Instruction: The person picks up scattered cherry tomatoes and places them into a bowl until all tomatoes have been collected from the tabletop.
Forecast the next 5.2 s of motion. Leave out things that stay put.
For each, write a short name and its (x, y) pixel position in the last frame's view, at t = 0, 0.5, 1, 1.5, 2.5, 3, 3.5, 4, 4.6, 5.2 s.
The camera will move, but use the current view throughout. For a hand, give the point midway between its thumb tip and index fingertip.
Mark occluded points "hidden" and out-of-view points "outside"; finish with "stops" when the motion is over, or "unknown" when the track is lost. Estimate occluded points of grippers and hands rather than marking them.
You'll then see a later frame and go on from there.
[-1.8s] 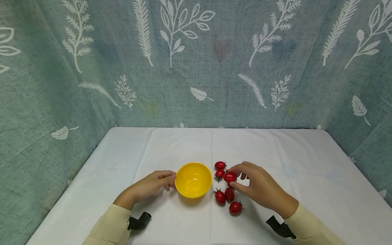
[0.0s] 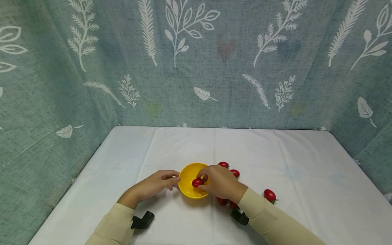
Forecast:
red cherry tomato: (198, 183) (197, 184) (190, 190) stops
red cherry tomato: (270, 195) (270, 195) (270, 195) (270, 195) (270, 195) (270, 197) (269, 197) (261, 190) (238, 183) (212, 177)
right hand: (190, 184) (190, 185) (193, 180) (217, 181) (258, 197) (259, 199) (258, 198) (250, 193) (228, 184) (202, 179)

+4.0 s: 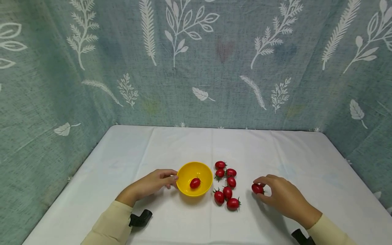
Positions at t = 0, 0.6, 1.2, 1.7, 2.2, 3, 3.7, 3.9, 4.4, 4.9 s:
red cherry tomato: (258, 189) (235, 181) (210, 175) (202, 174) (199, 178) stops
right hand: (247, 192) (225, 183) (201, 177) (193, 177) (190, 180) (188, 182) (189, 181) (192, 178) (204, 175) (217, 176)

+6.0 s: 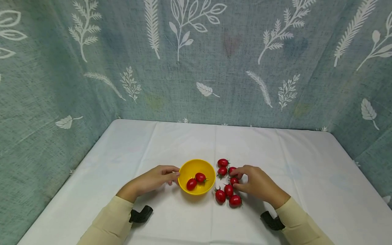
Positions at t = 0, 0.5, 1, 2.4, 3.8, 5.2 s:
red cherry tomato: (235, 182) (235, 182) (235, 181) (227, 178) (202, 181) (201, 182)
right hand: (224, 181) (224, 182) (224, 181) (216, 178) (191, 180) (190, 181)

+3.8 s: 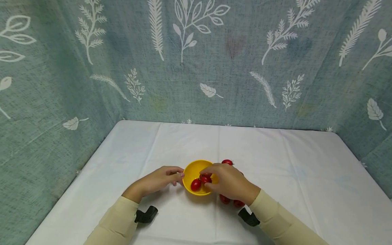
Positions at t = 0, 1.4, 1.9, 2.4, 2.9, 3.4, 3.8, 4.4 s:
right hand: (195, 181) (194, 181) (203, 177) (214, 172) (223, 170) (227, 173) stops

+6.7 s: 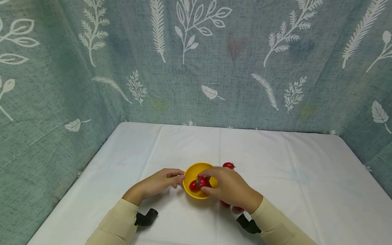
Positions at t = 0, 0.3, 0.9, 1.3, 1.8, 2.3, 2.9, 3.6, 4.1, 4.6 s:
right hand: (193, 184) (194, 186) (195, 183) (196, 180) (198, 177) (206, 170) (215, 165) (221, 166) (221, 167) (223, 168)

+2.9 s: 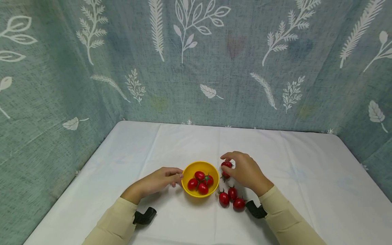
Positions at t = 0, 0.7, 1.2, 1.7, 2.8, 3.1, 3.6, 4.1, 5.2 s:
red cherry tomato: (227, 165) (227, 165) (229, 167) (230, 167) (232, 163) (231, 163) (224, 161) (215, 165) (207, 176)
right hand: (214, 164) (220, 164) (220, 166) (222, 167) (221, 166) (220, 165) (214, 163) (205, 167) (197, 178)

